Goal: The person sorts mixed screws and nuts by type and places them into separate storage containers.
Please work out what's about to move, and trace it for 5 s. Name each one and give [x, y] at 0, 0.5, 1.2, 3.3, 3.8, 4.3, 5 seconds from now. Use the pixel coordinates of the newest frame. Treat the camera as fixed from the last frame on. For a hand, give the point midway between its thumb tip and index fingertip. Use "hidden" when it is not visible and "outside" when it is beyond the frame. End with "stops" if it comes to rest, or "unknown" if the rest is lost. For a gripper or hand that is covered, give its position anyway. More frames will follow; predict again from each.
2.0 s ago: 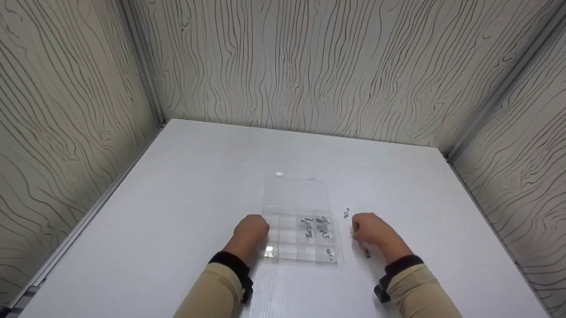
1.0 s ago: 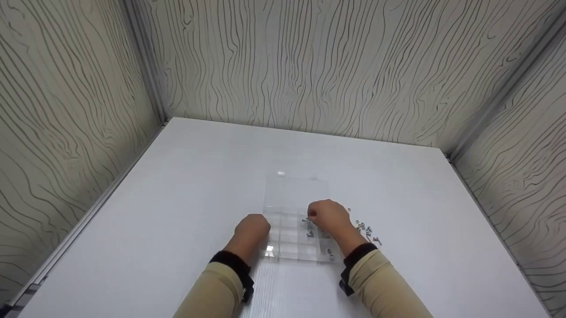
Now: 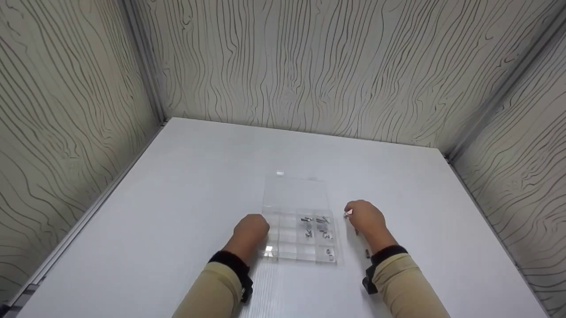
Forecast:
small silver nut: [347, 214] [347, 215] [350, 217] [329, 237] hidden hidden hidden
right hand: [355, 221] [358, 225] [359, 230] [338, 245] [357, 222] [352, 225] [350, 224]

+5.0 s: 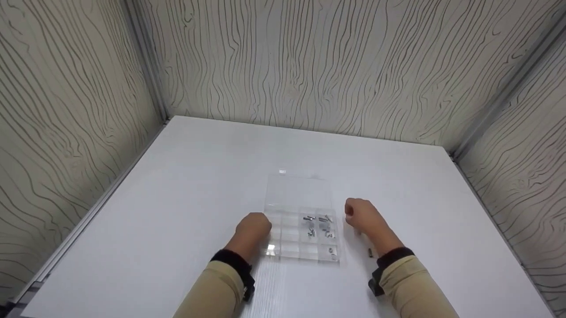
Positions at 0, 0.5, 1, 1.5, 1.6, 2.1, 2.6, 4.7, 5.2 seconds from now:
small silver nut: [348, 215] [331, 226] hidden hidden hidden hidden hidden hidden hidden
right hand: [353, 223] [337, 234] [351, 222] [355, 227] [354, 227] [353, 228] [338, 234] [368, 242] [343, 249]

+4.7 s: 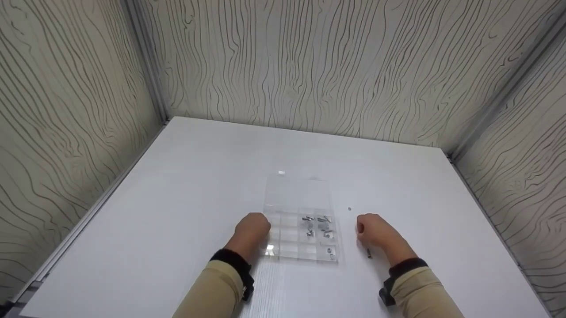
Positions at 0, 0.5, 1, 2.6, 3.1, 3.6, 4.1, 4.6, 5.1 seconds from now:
dark thick bolt: [369, 254] [369, 254] [369, 254] [336, 215] [314, 214] [308, 215] stops
right hand: [366, 242] [341, 249] [344, 248] [344, 226] [322, 223] [327, 218] [357, 214] [357, 222] [359, 233]

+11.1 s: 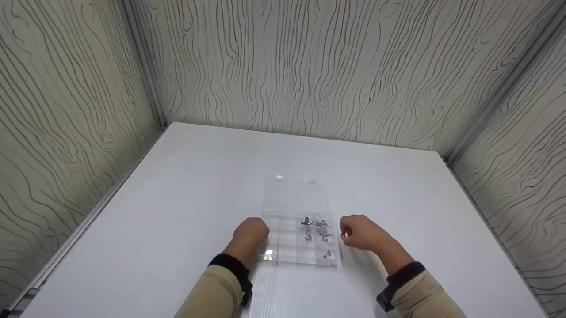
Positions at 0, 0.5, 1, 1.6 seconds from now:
small shiny fastener: [344, 236] [330, 252] hidden hidden
right hand: [351, 245] [337, 258] [361, 229] [364, 235]

